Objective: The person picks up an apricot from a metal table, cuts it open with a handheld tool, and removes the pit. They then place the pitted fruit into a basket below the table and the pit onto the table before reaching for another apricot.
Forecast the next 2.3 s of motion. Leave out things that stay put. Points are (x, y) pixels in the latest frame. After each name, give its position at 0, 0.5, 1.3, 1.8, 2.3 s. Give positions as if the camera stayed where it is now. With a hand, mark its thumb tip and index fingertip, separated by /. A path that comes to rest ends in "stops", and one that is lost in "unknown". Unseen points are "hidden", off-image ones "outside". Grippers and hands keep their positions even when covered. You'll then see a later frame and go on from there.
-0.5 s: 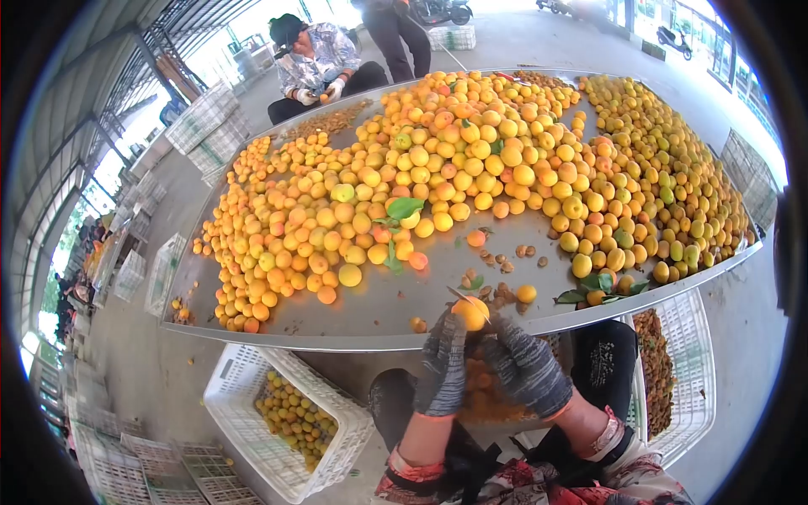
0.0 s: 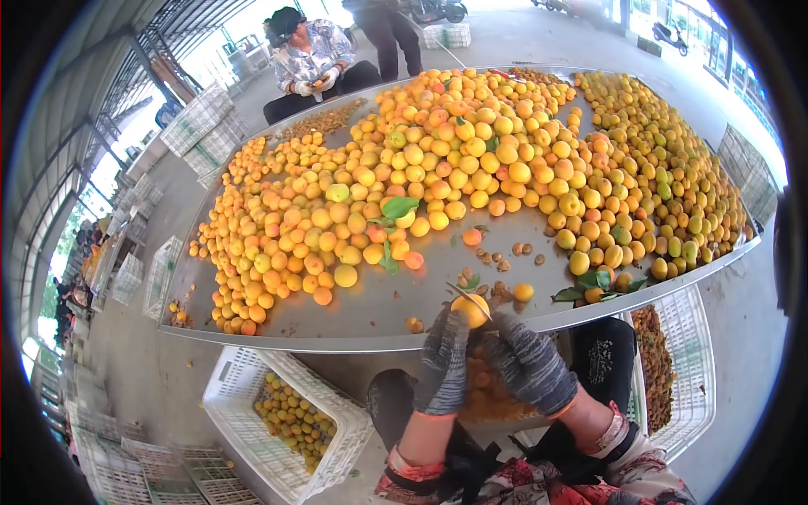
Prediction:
yellow-orange apricot: (470, 311) (469, 305) (460, 308) (460, 309) (480, 331)
small pitting knife: (471, 300) (476, 300) (460, 306) (464, 309) (488, 307)
left hand: (475, 323)/(465, 303) (462, 317)/(472, 311) (456, 317)/(461, 308) (460, 316)/(463, 308) (472, 341)/(477, 330)
right hand: (495, 354)/(493, 326) (493, 354)/(488, 327) (488, 353)/(481, 324) (486, 365)/(475, 336) (480, 358)/(474, 318)

